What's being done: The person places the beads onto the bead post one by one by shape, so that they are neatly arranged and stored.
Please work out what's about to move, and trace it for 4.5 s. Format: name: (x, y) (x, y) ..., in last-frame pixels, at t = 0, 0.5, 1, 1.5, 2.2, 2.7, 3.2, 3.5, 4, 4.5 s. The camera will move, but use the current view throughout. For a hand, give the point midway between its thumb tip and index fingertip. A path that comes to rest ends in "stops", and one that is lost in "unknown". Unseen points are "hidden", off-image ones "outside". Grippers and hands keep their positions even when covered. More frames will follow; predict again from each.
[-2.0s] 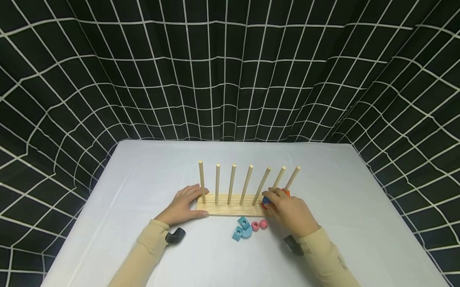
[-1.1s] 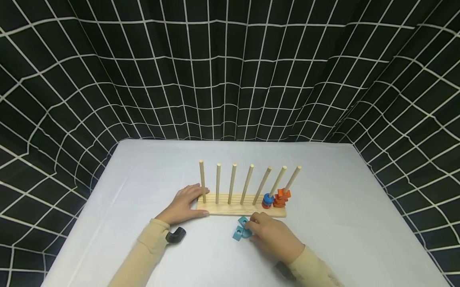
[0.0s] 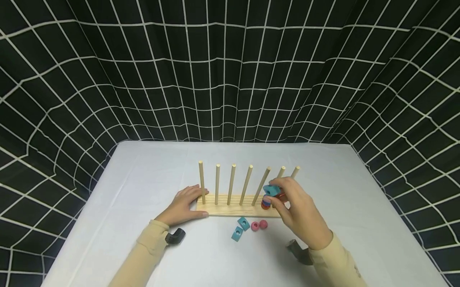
teal semicircular bead: (272, 191) (272, 171) (266, 173) (258, 192) (252, 203) stops
teal semicircular bead: (244, 223) (244, 223) (244, 223) (244, 223) (244, 223) (244, 223) (244, 223) (243, 221) (240, 222) (253, 188)
right hand: (270, 193) (276, 173) (273, 177) (265, 193) (258, 206) (264, 201) (252, 220) (248, 225) (248, 223) (261, 192)

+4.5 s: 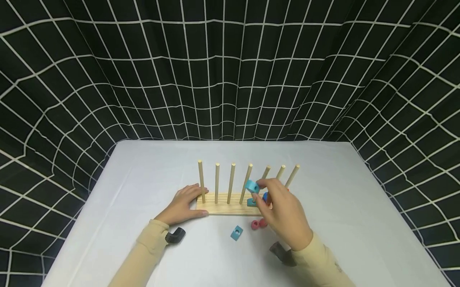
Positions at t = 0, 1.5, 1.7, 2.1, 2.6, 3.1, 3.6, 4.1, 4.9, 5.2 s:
teal semicircular bead: (252, 187) (255, 193) (253, 199) stops
teal semicircular bead: (236, 233) (236, 233) (236, 233) (236, 233) (236, 233) (237, 234) (235, 235) (242, 208) (268, 165) (261, 177)
right hand: (260, 191) (261, 196) (259, 200) (258, 203) (257, 204) (244, 235) (242, 233) (248, 210) (273, 169) (266, 179)

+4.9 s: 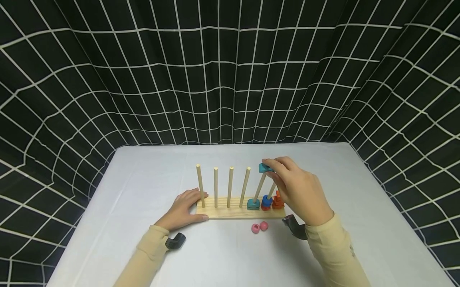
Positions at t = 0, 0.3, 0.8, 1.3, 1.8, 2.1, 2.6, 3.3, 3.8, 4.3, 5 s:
teal semicircular bead: (265, 167) (259, 179) (253, 201) stops
pink round bead: (264, 226) (264, 226) (264, 226) (264, 226) (264, 226) (264, 226) (264, 227) (259, 191) (252, 166) (246, 174) (241, 200)
right hand: (270, 171) (264, 181) (259, 203) (259, 205) (268, 218) (269, 230) (268, 230) (261, 193) (255, 169) (250, 175) (246, 201)

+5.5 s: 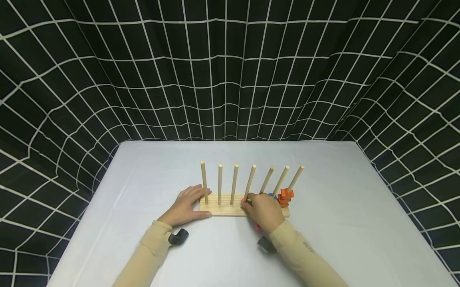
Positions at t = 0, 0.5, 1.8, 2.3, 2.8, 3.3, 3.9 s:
pink round bead: (257, 227) (257, 227) (258, 175) (252, 167) (247, 185) (244, 199) hidden
right hand: (248, 204) (255, 205) (262, 179) (255, 169) (249, 182) (249, 198) (245, 204)

